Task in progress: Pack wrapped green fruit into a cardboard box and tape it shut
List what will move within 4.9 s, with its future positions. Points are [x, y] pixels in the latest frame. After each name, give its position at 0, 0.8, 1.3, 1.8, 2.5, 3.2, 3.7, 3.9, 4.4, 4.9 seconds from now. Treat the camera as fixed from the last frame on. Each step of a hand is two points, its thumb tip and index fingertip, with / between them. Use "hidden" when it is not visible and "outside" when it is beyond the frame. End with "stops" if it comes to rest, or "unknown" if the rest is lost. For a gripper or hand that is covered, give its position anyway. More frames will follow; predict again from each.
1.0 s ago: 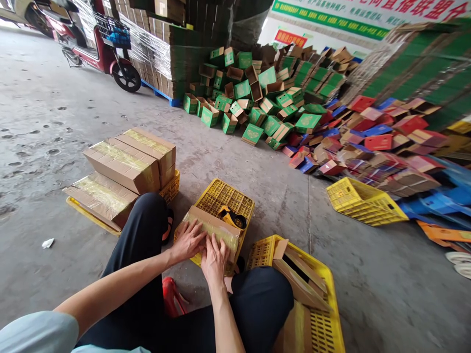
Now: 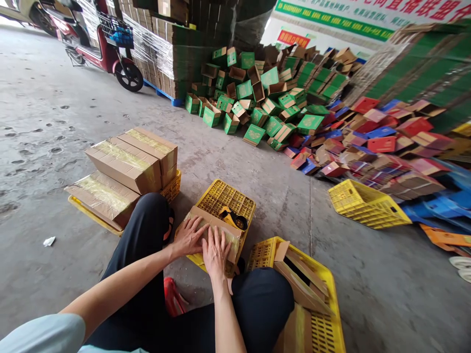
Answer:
left hand: [205, 247]/[208, 225] [206, 235]/[203, 219] [209, 239]/[210, 224] [201, 227]/[200, 215] [207, 262]/[213, 243] [201, 235]/[199, 220] [209, 247]/[210, 231] [209, 245]/[211, 231] [208, 236]/[212, 227] [209, 233]/[212, 224]
right hand: [205, 240]/[211, 228] [219, 241]/[227, 234] [208, 239]/[210, 227] [225, 243]/[230, 236] [205, 253]/[208, 239] [222, 253]/[227, 246] [212, 247]/[216, 238] [208, 245]/[211, 234] [206, 238]/[207, 227] [207, 235]/[209, 223]

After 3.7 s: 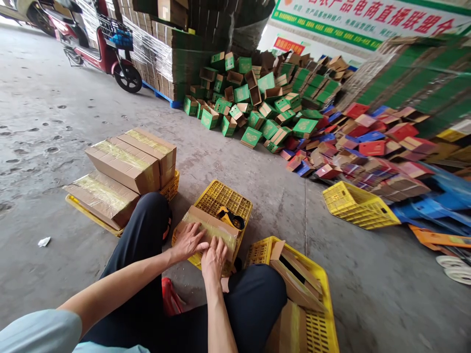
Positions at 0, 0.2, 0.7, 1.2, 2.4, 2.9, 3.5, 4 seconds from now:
left hand: [207, 245]/[208, 230] [207, 242]/[209, 230] [206, 234]/[210, 226] [207, 231]/[210, 223] [201, 228]/[198, 216] [201, 231]/[198, 216] [205, 251]/[204, 233] [208, 254]/[212, 241]
right hand: [210, 245]/[213, 236] [206, 244]/[209, 232] [204, 236]/[205, 226] [205, 233]/[206, 222] [223, 240]/[229, 235] [217, 243]/[229, 239] [207, 250]/[218, 241] [202, 254]/[208, 240]

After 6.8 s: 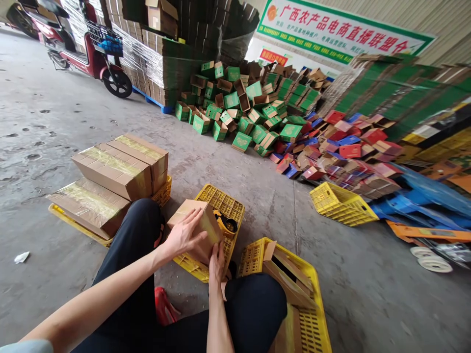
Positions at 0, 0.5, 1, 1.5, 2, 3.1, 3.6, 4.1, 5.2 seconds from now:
taped brown cardboard box: [196, 229] [209, 234] [223, 244] stops
left hand: [205, 233]/[204, 210] [232, 253]/[232, 230] [251, 270]/[246, 243] [219, 260]/[224, 241] [223, 243]/[224, 229] [232, 267]/[234, 231] [233, 266]/[239, 233] [232, 259]/[238, 243] [236, 271]/[242, 239]

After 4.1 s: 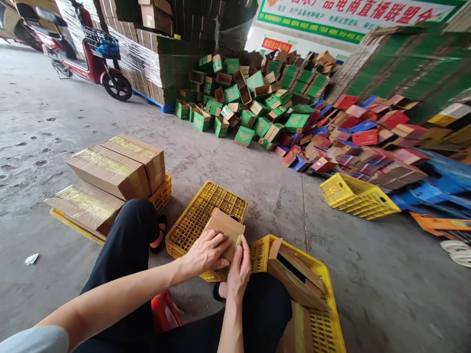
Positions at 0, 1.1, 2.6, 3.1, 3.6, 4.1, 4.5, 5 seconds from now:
taped brown cardboard box: [222, 239] [220, 240] [223, 250] [206, 246] stops
left hand: [228, 259]/[235, 242] [232, 271]/[239, 237] unknown
right hand: [240, 247]/[240, 237] [242, 253]/[239, 246] [249, 261]/[259, 252] unknown

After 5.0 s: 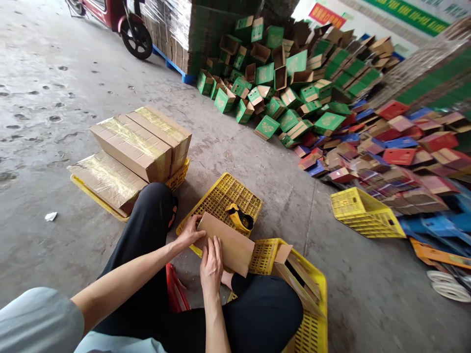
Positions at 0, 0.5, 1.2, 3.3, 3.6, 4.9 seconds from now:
left hand: [203, 231]/[203, 218] [197, 223]/[203, 218] [205, 222]/[203, 217] [210, 230]/[204, 218] [212, 231]/[208, 216] [200, 216]/[200, 216]
right hand: [206, 248]/[208, 236] [198, 243]/[200, 229] [247, 254]/[250, 251] [245, 252]/[244, 251] [241, 251]/[246, 244] [220, 241]/[223, 230]

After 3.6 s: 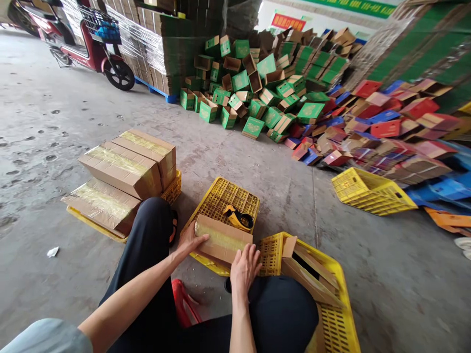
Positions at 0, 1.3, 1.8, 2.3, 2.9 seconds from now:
left hand: [208, 236]/[202, 222] [195, 223]/[196, 224] unknown
right hand: [240, 250]/[246, 244] [217, 245]/[220, 233] [246, 252]/[249, 247] [246, 250]/[250, 243] [247, 252]/[253, 247]

